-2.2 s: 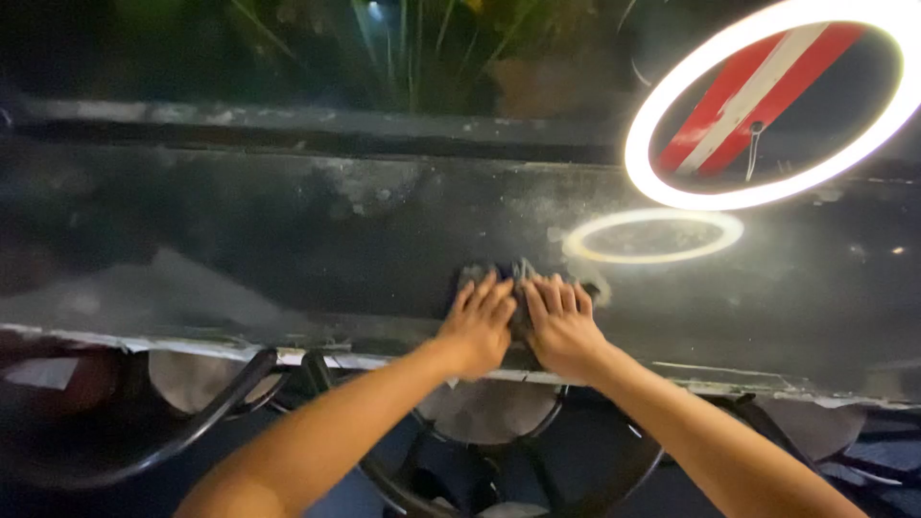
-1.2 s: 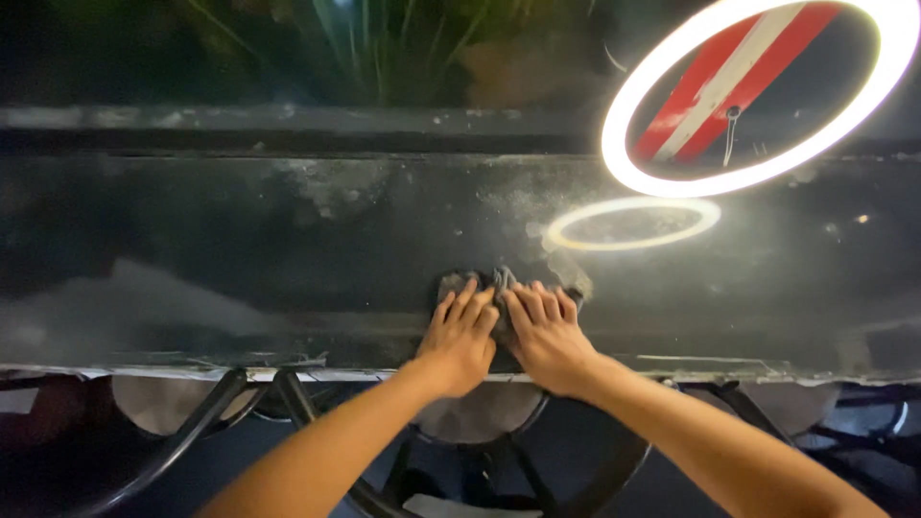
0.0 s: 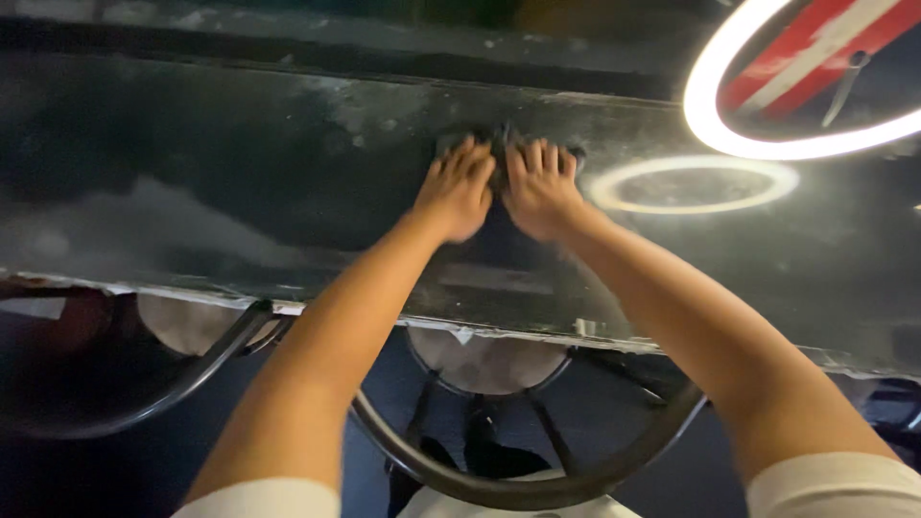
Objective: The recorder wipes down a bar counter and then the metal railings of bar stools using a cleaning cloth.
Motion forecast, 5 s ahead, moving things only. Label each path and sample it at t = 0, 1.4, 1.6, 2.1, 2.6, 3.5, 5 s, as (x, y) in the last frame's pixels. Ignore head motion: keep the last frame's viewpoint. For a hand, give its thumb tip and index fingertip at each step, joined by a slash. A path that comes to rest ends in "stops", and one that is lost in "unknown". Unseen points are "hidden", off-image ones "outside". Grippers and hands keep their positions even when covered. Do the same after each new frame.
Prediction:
dark gray cleaning cloth: (501, 147) (423, 259) (446, 169) (392, 254) (388, 163) (302, 232) (381, 203)
left hand: (487, 189)/(488, 153) (401, 304)/(410, 275) (429, 201)/(432, 169) (369, 302)/(378, 268) (371, 197)/(371, 157) (283, 275)/(288, 229) (365, 239)/(376, 205)
right hand: (504, 194)/(513, 142) (417, 306)/(426, 260) (443, 210)/(458, 160) (397, 296)/(403, 243) (388, 197)/(398, 149) (305, 279)/(317, 232) (377, 242)/(391, 198)

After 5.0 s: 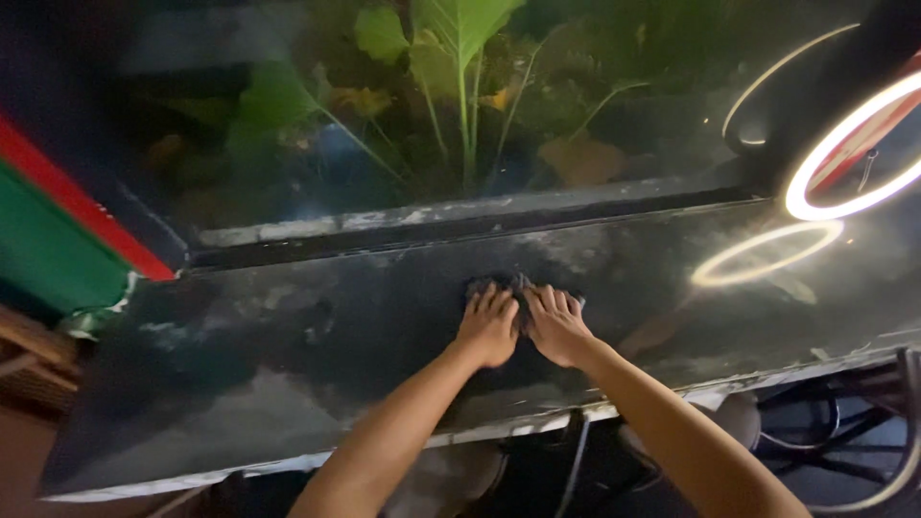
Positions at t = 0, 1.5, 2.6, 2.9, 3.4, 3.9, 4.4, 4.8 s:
dark gray cleaning cloth: (521, 294) (576, 247) (458, 303) (411, 237) (348, 316) (266, 304) (461, 279) (632, 219)
left hand: (514, 326)/(512, 297) (570, 281)/(565, 255) (462, 349)/(455, 321) (410, 265)/(399, 241) (350, 361)/(341, 330) (277, 335)/(259, 313) (459, 316)/(454, 287) (623, 249)/(622, 222)
right hand: (528, 326)/(530, 287) (589, 278)/(586, 238) (480, 334)/(466, 295) (423, 263)/(417, 228) (372, 350)/(359, 310) (290, 326)/(274, 290) (477, 312)/(468, 274) (637, 250)/(642, 211)

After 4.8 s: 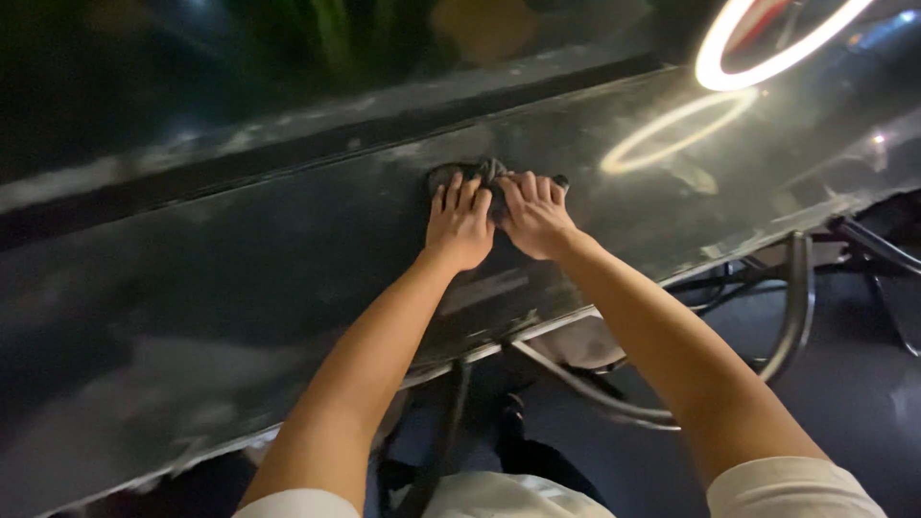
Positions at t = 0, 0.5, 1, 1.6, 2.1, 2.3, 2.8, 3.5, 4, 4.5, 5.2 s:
dark gray cleaning cloth: (494, 184) (545, 153) (481, 178) (457, 269) (385, 203) (404, 271) (362, 219) (244, 374) (118, 376) (69, 449) (391, 273)
left hand: (489, 218)/(485, 188) (535, 197)/(534, 161) (478, 221)/(469, 187) (455, 317)/(452, 285) (385, 235)/(371, 202) (406, 315)/(397, 276) (367, 258)/(358, 227) (255, 427)/(243, 390) (136, 418)/(108, 384) (86, 496)/(61, 454) (382, 314)/(378, 282)
right hand: (502, 219)/(501, 174) (555, 197)/(558, 146) (496, 213)/(490, 167) (473, 310)/(463, 259) (398, 225)/(392, 183) (426, 307)/(417, 260) (380, 255)/(369, 208) (279, 408)/(257, 361) (154, 403)/(135, 353) (100, 481)/(81, 428) (411, 287)/(404, 247)

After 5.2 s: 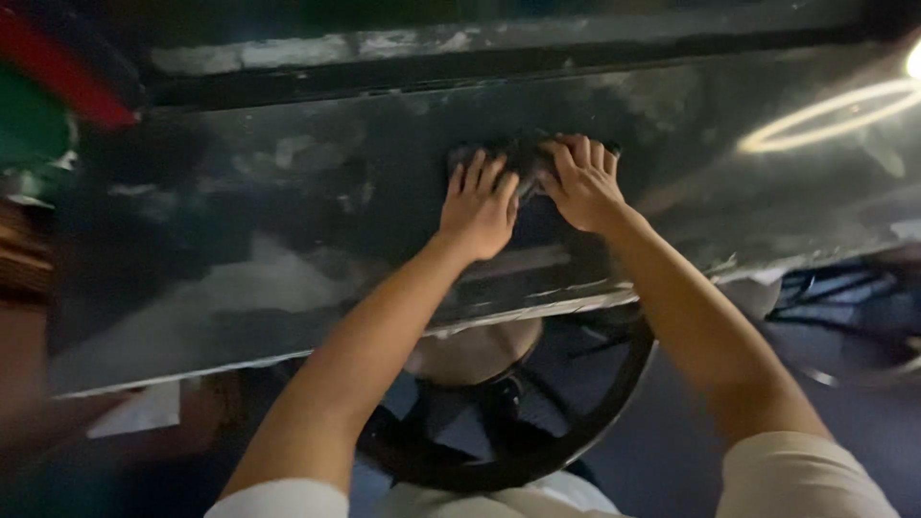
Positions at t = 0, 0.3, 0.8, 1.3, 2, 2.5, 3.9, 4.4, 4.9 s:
dark gray cleaning cloth: (528, 163) (544, 124) (599, 189) (612, 167) (724, 163) (687, 78) (714, 121) (644, 149) (546, 85)
left hand: (515, 201)/(512, 170) (537, 162)/(529, 128) (588, 235)/(586, 192) (599, 206)/(591, 165) (706, 216)/(702, 178) (674, 117)/(666, 81) (697, 172)/(698, 136) (631, 190)/(625, 153) (539, 121)/(530, 86)
right hand: (544, 179)/(544, 139) (550, 148)/(553, 108) (613, 225)/(610, 178) (632, 197)/(625, 155) (748, 197)/(750, 149) (702, 113)/(705, 65) (727, 169)/(731, 115) (664, 190)/(664, 141) (563, 114)/(553, 71)

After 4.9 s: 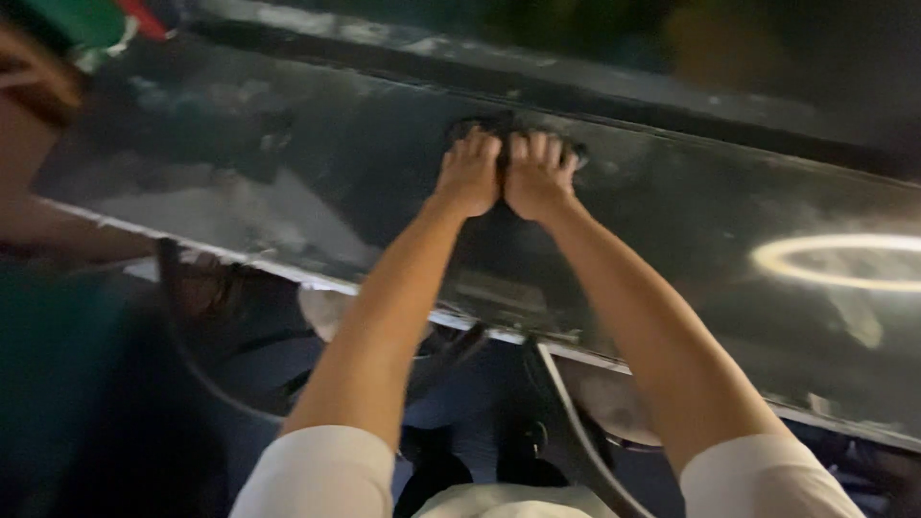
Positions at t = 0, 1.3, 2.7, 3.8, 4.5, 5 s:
dark gray cleaning cloth: (507, 140) (390, 360) (427, 333) (192, 349) (225, 374) (174, 276)
left hand: (490, 169)/(495, 135) (353, 367)/(350, 366) (413, 350)/(420, 326) (186, 386)/(191, 352) (224, 382)/(220, 370) (180, 284)/(183, 284)
right hand: (511, 172)/(518, 129) (424, 370)/(423, 335) (437, 361)/(426, 335) (216, 388)/(216, 359) (215, 367)/(217, 345) (174, 292)/(171, 271)

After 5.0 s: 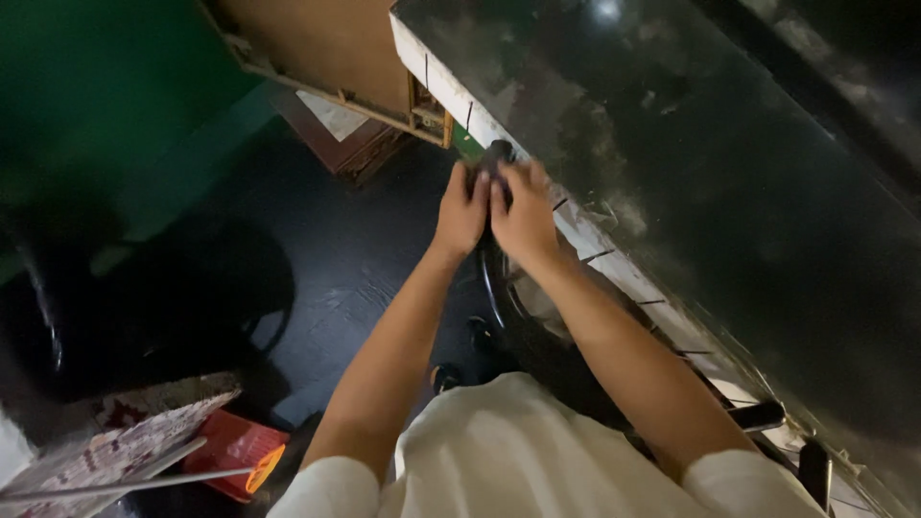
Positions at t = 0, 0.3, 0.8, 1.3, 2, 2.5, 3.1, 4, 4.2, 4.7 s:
dark gray cleaning cloth: (491, 167) (487, 222) (475, 191) (504, 281) (524, 323) (585, 309) (576, 305) (458, 297) (455, 255) (483, 203)
left hand: (485, 175)/(478, 174) (487, 232)/(477, 214) (478, 199)/(471, 190) (499, 311)/(485, 287) (529, 347)/(514, 336) (598, 327)/(576, 327) (587, 327)/(572, 324) (456, 298)/(445, 278) (454, 262)/(449, 239) (486, 206)/(484, 188)
right hand: (495, 185)/(501, 163) (498, 244)/(495, 216) (488, 200)/(480, 176) (507, 316)/(489, 292) (541, 357)/(510, 341) (607, 335)/(582, 328) (600, 336)/(578, 330) (468, 319)/(458, 289) (460, 284)/(457, 255) (488, 230)/(490, 193)

